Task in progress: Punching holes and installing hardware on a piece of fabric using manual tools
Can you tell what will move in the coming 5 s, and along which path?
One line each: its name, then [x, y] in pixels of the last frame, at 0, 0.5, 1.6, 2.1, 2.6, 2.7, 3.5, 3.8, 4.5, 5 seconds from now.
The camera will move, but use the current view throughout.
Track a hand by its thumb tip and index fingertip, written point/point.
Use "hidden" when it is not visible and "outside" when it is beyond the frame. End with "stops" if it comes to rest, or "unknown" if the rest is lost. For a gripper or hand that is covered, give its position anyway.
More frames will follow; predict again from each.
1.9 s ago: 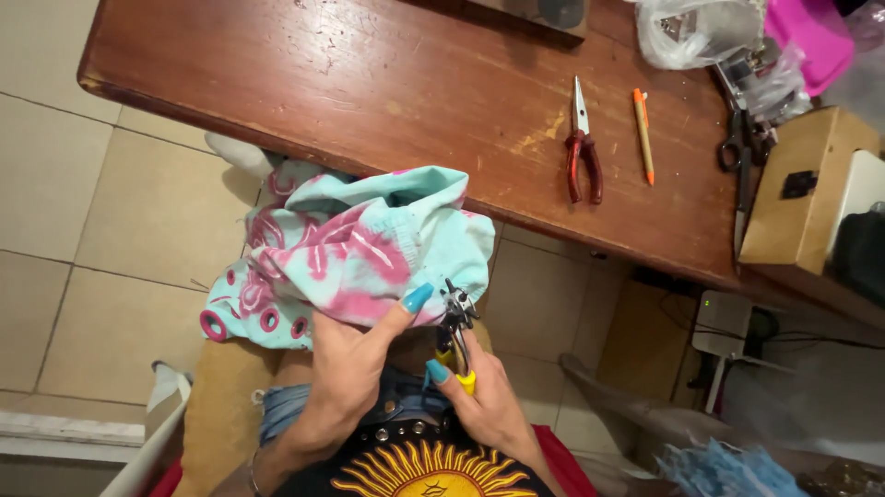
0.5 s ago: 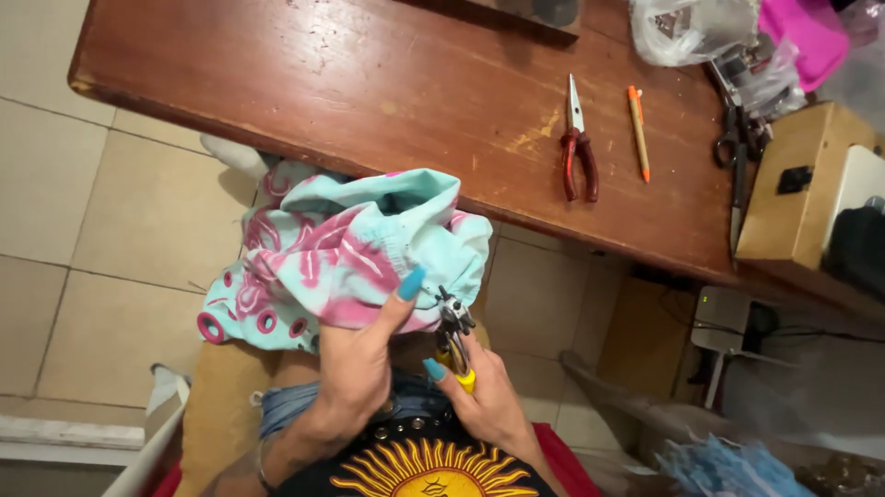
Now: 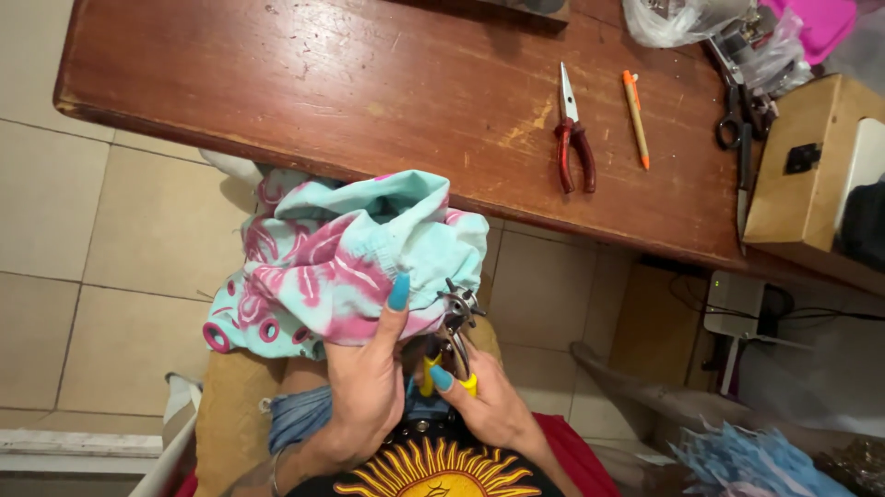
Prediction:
left hand: [401, 292]/[366, 250] [396, 296]/[367, 258] [399, 295]/[364, 255] [401, 292]/[370, 255] [406, 295]/[362, 254] [403, 293]/[367, 254] [393, 292]/[385, 262] [386, 292]/[397, 274] [419, 304]/[399, 280] [418, 308]/[397, 277]
right hand: [437, 371]/[422, 364] [435, 368]/[435, 374] [432, 365]/[426, 358] [435, 363]/[429, 375] [429, 357]/[419, 346] [427, 357]/[424, 367] [442, 375]/[432, 354] [444, 371]/[426, 379] [441, 370]/[424, 333] [442, 366]/[422, 325]

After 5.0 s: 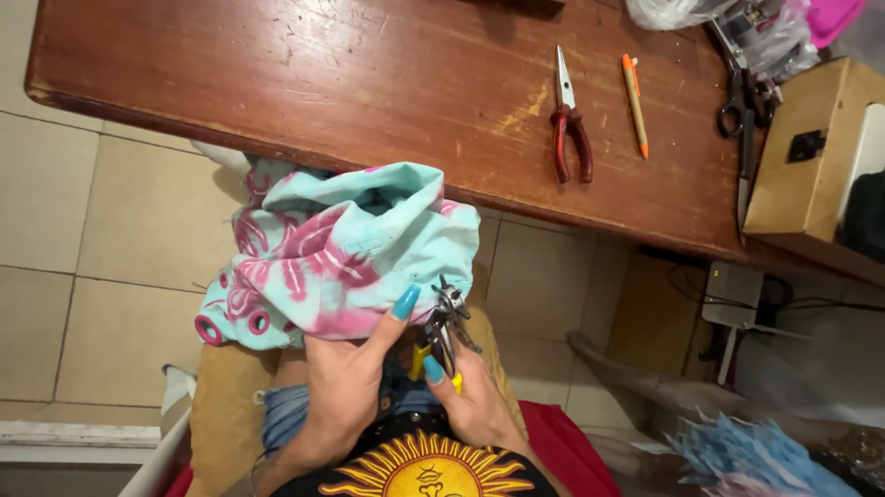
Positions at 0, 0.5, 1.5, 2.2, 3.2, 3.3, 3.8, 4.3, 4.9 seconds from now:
turquoise and pink patterned fabric: [346, 250] [341, 251] [335, 261] [332, 261] [345, 263] [341, 263] [339, 268] [332, 261] [324, 266]
yellow-handled rotary hole punch pliers: [441, 333] [439, 334] [428, 368] [401, 385] [420, 382] [420, 381] [420, 384] [413, 380] [426, 382]
left hand: [405, 303]/[383, 271] [389, 307]/[369, 271] [391, 335]/[396, 330] [408, 329]/[386, 307] [403, 337]/[388, 307] [405, 339]/[393, 307] [399, 356]/[389, 316] [393, 334]/[386, 298] [393, 349]/[372, 317]
right hand: [430, 363]/[412, 319] [425, 363]/[411, 373] [423, 425]/[423, 357] [423, 313]/[442, 287] [454, 333]/[465, 295] [451, 329]/[468, 295] [449, 350]/[474, 298] [447, 344]/[476, 296] [389, 429]/[385, 364]

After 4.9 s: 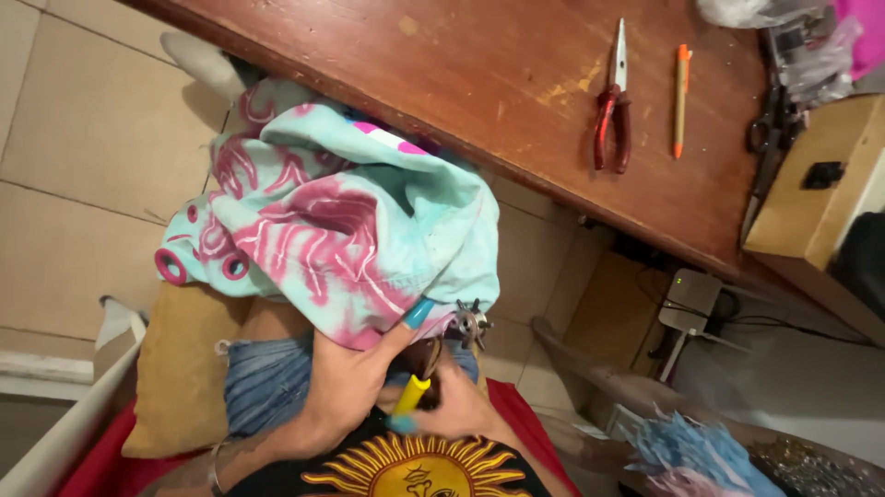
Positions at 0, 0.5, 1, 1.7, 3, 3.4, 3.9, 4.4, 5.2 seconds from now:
yellow-handled rotary hole punch pliers: [436, 356] [459, 349] [448, 349] [464, 339] [467, 329] stops
left hand: [412, 318]/[387, 280] [425, 315]/[390, 264] [419, 304]/[393, 265] [418, 298]/[422, 270] [420, 287]/[410, 260] [435, 293]/[400, 252] [435, 289]/[405, 255] [429, 297]/[409, 269] [427, 302]/[396, 260]
right hand: [395, 403]/[389, 332] [419, 365]/[422, 331] [425, 374]/[425, 352] [432, 363]/[426, 325] [437, 357]/[433, 318] [435, 356]/[436, 313] [432, 357]/[429, 316] [432, 355]/[429, 316] [430, 354]/[418, 343]

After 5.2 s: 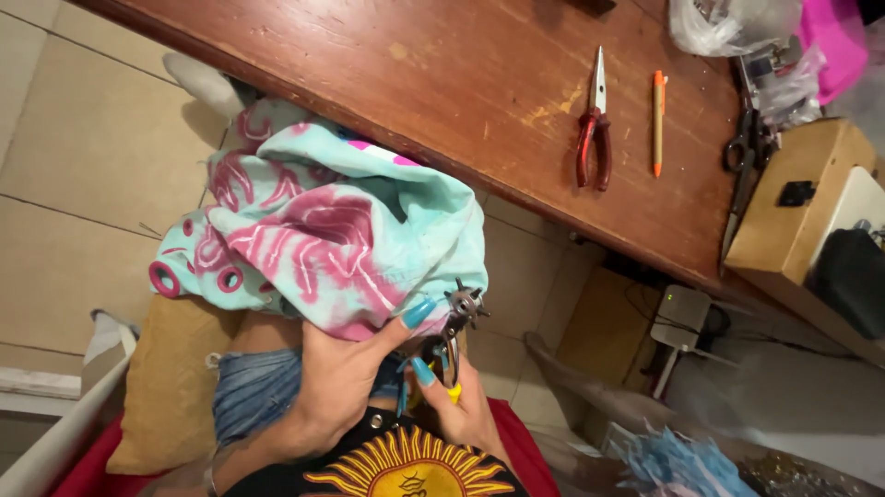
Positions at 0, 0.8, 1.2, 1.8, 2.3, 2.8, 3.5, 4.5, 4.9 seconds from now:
left hand: [415, 315]/[387, 275] [417, 314]/[397, 284] [421, 313]/[408, 274] [423, 316]/[414, 277] [412, 301]/[398, 272] [413, 308]/[401, 285] [425, 312]/[410, 285] [417, 319]/[403, 282] [427, 320]/[413, 282]
right hand: [418, 368]/[407, 357] [420, 375]/[403, 376] [420, 370]/[412, 379] [424, 361]/[412, 345] [420, 366]/[409, 352] [422, 369]/[409, 368] [421, 374]/[408, 376] [409, 364]/[407, 369] [415, 364]/[421, 389]

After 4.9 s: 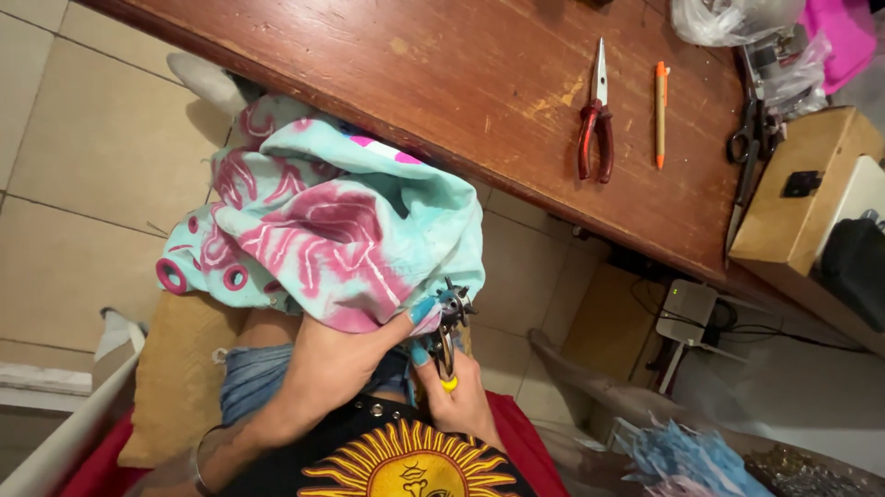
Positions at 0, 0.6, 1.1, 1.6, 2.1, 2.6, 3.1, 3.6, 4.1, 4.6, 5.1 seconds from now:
turquoise and pink patterned fabric: [336, 218] [329, 224] [332, 224] [333, 219] [340, 221] [336, 224] [334, 223] [324, 225] [318, 225] [309, 223] [305, 223]
yellow-handled rotary hole punch pliers: [447, 333] [440, 339] [442, 362] [450, 350] [457, 344] [453, 348] [456, 341] [453, 347] [447, 347] [438, 343] [440, 340]
left hand: [427, 309]/[412, 272] [418, 313]/[407, 295] [417, 319]/[404, 290] [418, 316]/[417, 320] [414, 318]/[413, 292] [425, 313]/[419, 295] [416, 321]/[400, 296] [413, 315]/[399, 307] [406, 312]/[355, 275] [399, 316]/[351, 331] [396, 316]/[356, 312]
right hand: [417, 354]/[423, 379] [405, 363]/[413, 364] [400, 416]/[399, 385] [414, 386]/[402, 377] [430, 379]/[411, 362] [426, 379]/[415, 369] [428, 374]/[419, 373] [428, 375]/[427, 376] [417, 377]/[412, 375] [409, 374]/[413, 388] [411, 369]/[432, 387]

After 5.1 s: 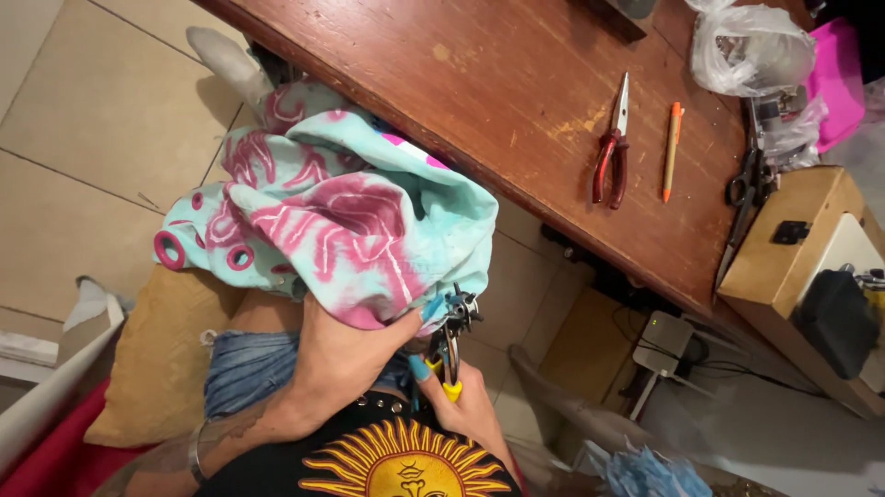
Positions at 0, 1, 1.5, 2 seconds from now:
turquoise and pink patterned fabric: [342, 210] [378, 213] [382, 214] [390, 216]
yellow-handled rotary hole punch pliers: [449, 341] [475, 349] stops
left hand: [419, 311]/[379, 304] [425, 310]/[423, 285] [421, 309]/[432, 283] [439, 305]/[440, 279]
right hand: [419, 367]/[437, 387] [456, 371]/[428, 372] [470, 374]/[446, 347] [464, 380]/[430, 372]

